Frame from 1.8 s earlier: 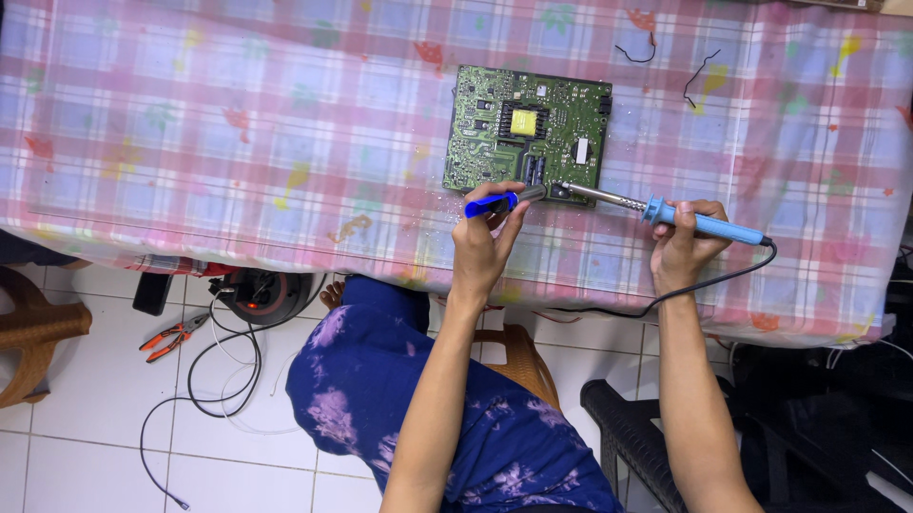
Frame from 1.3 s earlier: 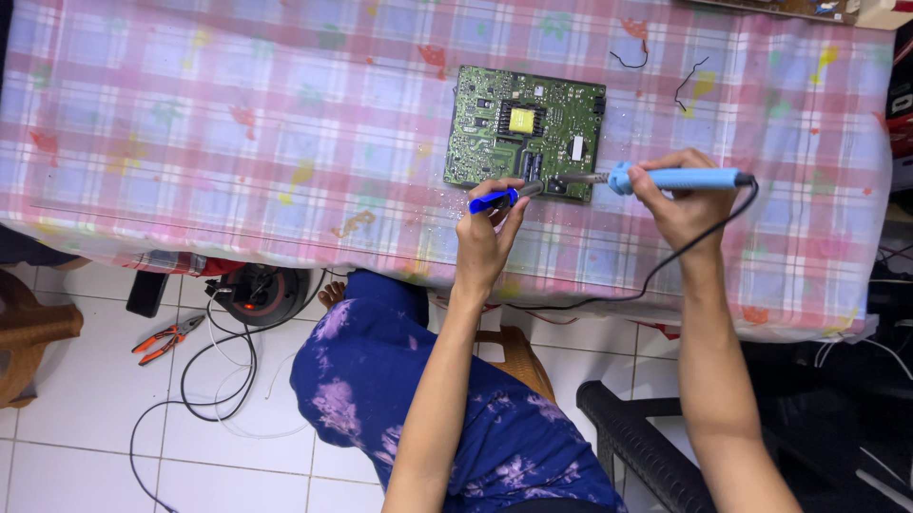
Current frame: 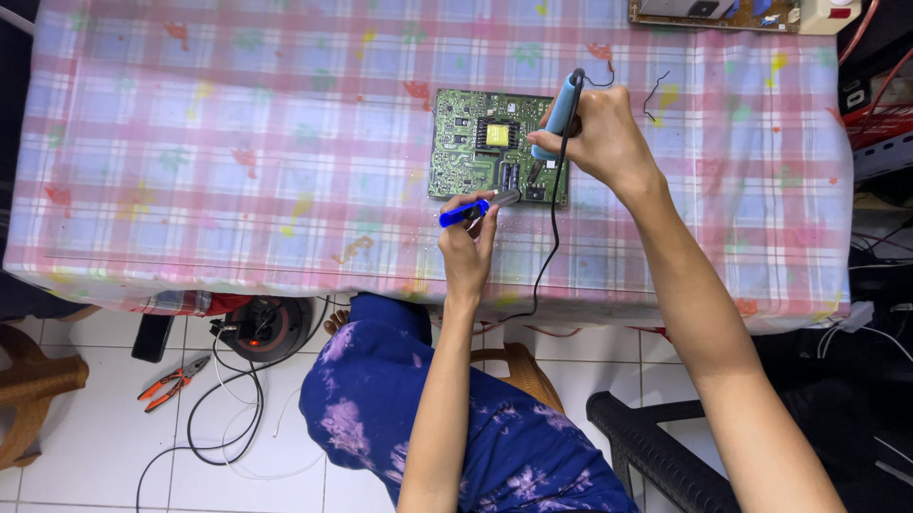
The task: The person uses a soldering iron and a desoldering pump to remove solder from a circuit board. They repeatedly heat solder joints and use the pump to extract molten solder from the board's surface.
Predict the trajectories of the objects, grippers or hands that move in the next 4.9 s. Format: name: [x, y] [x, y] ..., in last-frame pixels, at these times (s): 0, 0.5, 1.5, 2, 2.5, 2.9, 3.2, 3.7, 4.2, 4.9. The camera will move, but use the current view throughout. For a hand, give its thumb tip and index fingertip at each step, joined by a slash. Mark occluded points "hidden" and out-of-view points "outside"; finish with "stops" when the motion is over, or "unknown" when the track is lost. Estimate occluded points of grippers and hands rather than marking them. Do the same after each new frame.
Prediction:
light blue soldering iron: [551, 140] [555, 153] [625, 198] [627, 202] [638, 203] stops
blue and silver desoldering pump: [479, 208] [481, 206] [481, 198] [486, 200] [490, 199] [499, 196] [505, 195] [486, 198] [413, 196] [408, 194]
left hand: [494, 212]/[477, 201] [493, 205]/[474, 199] [495, 196]/[474, 189] [499, 198]/[477, 190] [501, 198]/[480, 191] [511, 198]/[490, 192] [518, 196]/[499, 187] [496, 196]/[476, 189] [424, 192]/[406, 190] [412, 193]/[396, 189]
right hand: [526, 138]/[547, 134] [537, 160]/[546, 152] [645, 185]/[642, 196] [650, 186]/[644, 197] [666, 190]/[659, 200] stops

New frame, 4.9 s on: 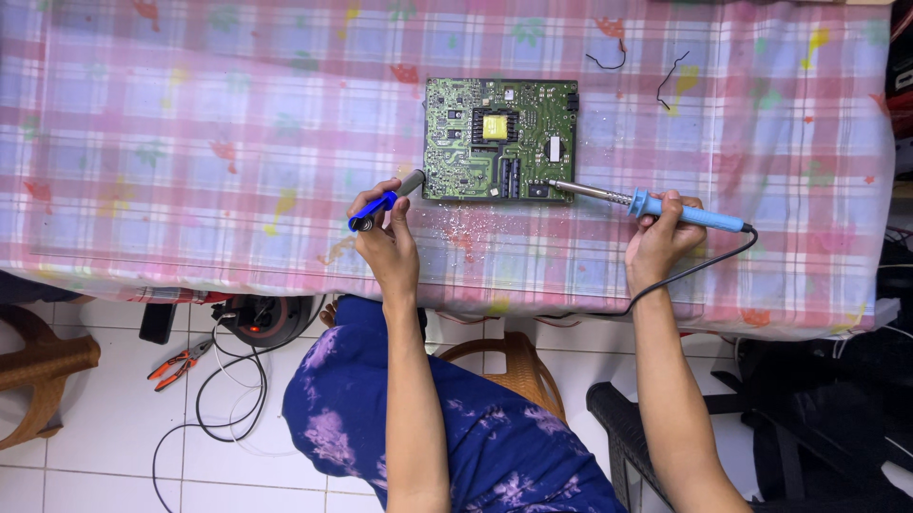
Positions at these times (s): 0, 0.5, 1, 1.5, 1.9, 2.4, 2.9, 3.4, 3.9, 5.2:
light blue soldering iron: [646, 204] [647, 211] [646, 215] [649, 218] [640, 236] [647, 221] [648, 215] [645, 218] [664, 162] [654, 179]
blue and silver desoldering pump: [388, 200] [376, 209] [391, 209] [496, 223] [496, 222] [494, 223] [494, 220] [495, 220] [490, 215] [488, 215]
left hand: [393, 197]/[375, 194] [384, 206]/[367, 200] [400, 208]/[375, 203] [512, 225]/[492, 213] [511, 224]/[493, 214] [507, 224]/[489, 211] [510, 221]/[490, 210] [510, 222]/[490, 209] [508, 219]/[486, 207] [505, 214]/[483, 204]
right hand: [674, 190]/[670, 204] [672, 195]/[670, 210] [671, 199]/[670, 214] [674, 203]/[673, 218] [660, 224]/[661, 240] [662, 211]/[670, 217] [660, 203]/[670, 212] [653, 210]/[666, 217] [677, 161]/[684, 157] [675, 160]/[671, 168]

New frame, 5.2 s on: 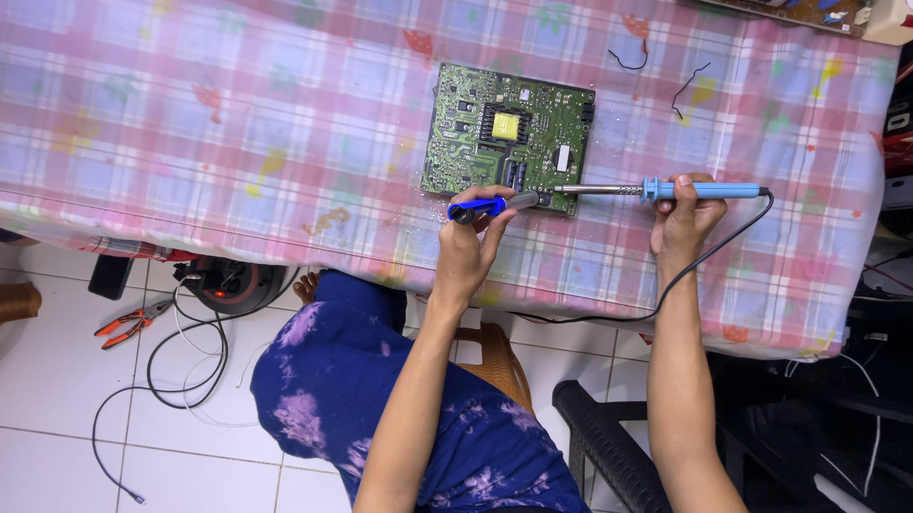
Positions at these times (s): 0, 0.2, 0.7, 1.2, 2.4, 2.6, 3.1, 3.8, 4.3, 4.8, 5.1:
light blue soldering iron: [658, 190] [658, 189] [657, 189] [661, 189] [653, 219] [652, 218] [654, 217] [655, 218] [650, 223] stops
blue and silver desoldering pump: [495, 205] [496, 205] [494, 208] [495, 207] [497, 206] [495, 206] [494, 205] [495, 204] [494, 203] [476, 199] [397, 205]
left hand: [513, 207]/[492, 194] [512, 207]/[491, 194] [514, 210]/[492, 197] [514, 208]/[493, 195] [516, 209]/[495, 194] [515, 208]/[495, 195] [515, 206]/[494, 194] [515, 205]/[494, 190] [514, 205]/[493, 190] [489, 198]/[470, 186] [319, 198]/[354, 174]
right hand: [682, 172]/[676, 180] [679, 172]/[676, 179] [678, 173]/[677, 179] [685, 173]/[680, 181] [684, 210]/[674, 215] [685, 210]/[672, 217] [687, 209]/[675, 215] [688, 209]/[676, 215] [679, 213]/[672, 221] stops

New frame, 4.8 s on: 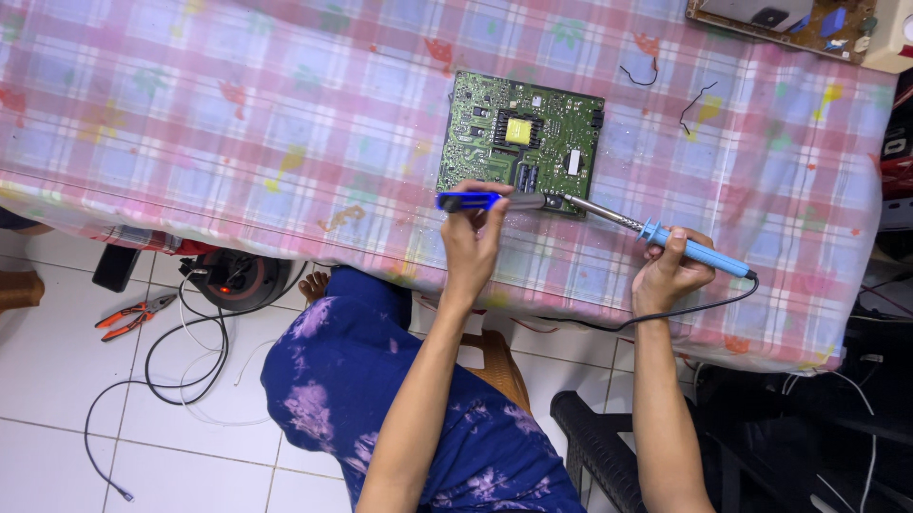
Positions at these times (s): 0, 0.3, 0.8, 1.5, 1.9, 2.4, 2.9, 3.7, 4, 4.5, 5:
blue and silver desoldering pump: [491, 201] [414, 204] [392, 223] [475, 191] [494, 191] [502, 191] stops
left hand: [504, 200]/[486, 187] [340, 194]/[375, 172] [350, 208]/[366, 209] [495, 191]/[474, 178] [508, 197]/[488, 174] [516, 199]/[499, 179] stops

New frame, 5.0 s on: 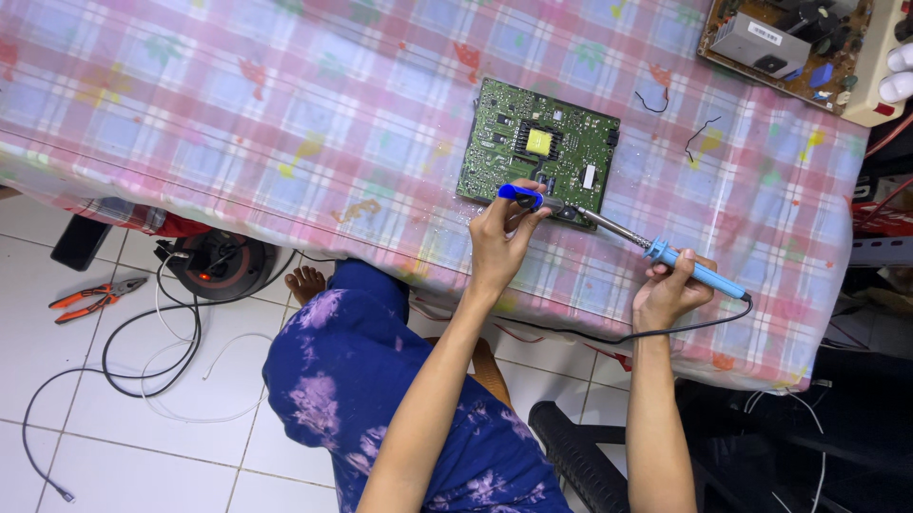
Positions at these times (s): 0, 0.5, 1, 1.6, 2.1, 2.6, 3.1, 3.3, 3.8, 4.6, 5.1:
blue and silver desoldering pump: [532, 200] [533, 198] [543, 195] [544, 196] [545, 196] [542, 196] [540, 197] [542, 197] [549, 203] [536, 194] [559, 218]
green circuit board with yellow transformer: [538, 154] [538, 154] [538, 154] [538, 154] [538, 154] [538, 154] [538, 154] [538, 154] [538, 154] [565, 148] [599, 182]
left hand: [548, 207]/[536, 186] [549, 208]/[537, 186] [557, 206]/[546, 182] [555, 206]/[546, 182] [556, 207]/[548, 183] [551, 206]/[541, 185] [550, 207]/[541, 186] [551, 207]/[542, 186] [557, 214]/[548, 192] [549, 201]/[538, 184] [572, 227]/[574, 207]

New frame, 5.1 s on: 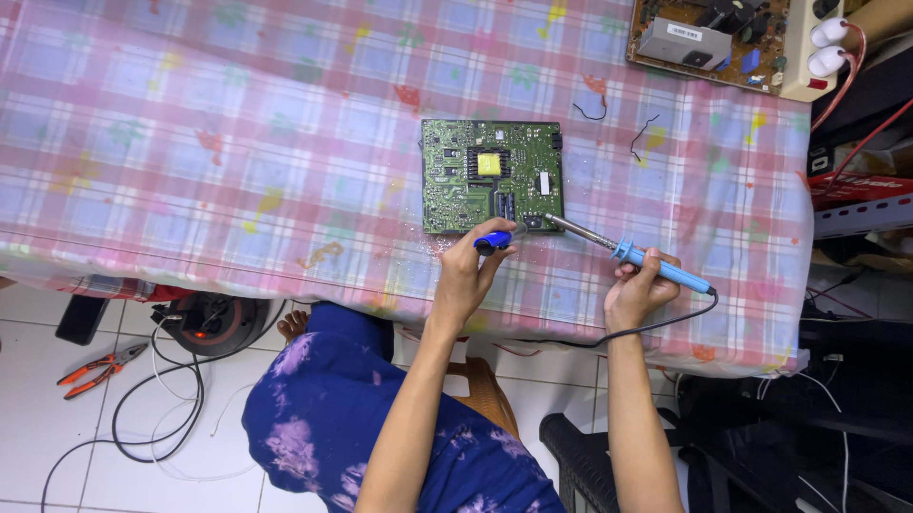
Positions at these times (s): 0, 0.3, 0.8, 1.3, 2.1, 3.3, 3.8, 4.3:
light blue soldering iron: [631, 254] [628, 250] [625, 250] [624, 250] [629, 255] [634, 256] [639, 255] [597, 211]
blue and silver desoldering pump: [501, 239] [502, 247] [502, 264] [512, 266] [528, 300] [525, 288] [522, 294] [513, 286]
left hand: [516, 246]/[513, 227] [516, 254]/[511, 237] [516, 271]/[514, 255] [527, 271]/[523, 259] [538, 308]/[539, 295] [543, 294]/[539, 277] [538, 298]/[537, 285] [530, 293]/[527, 277]
right hand: [657, 250]/[652, 256] [654, 248]/[652, 254] [648, 244]/[644, 252] [646, 244]/[641, 251] [652, 251]/[647, 257] [661, 252]/[652, 257] [663, 253]/[655, 260] [619, 207]/[609, 213]

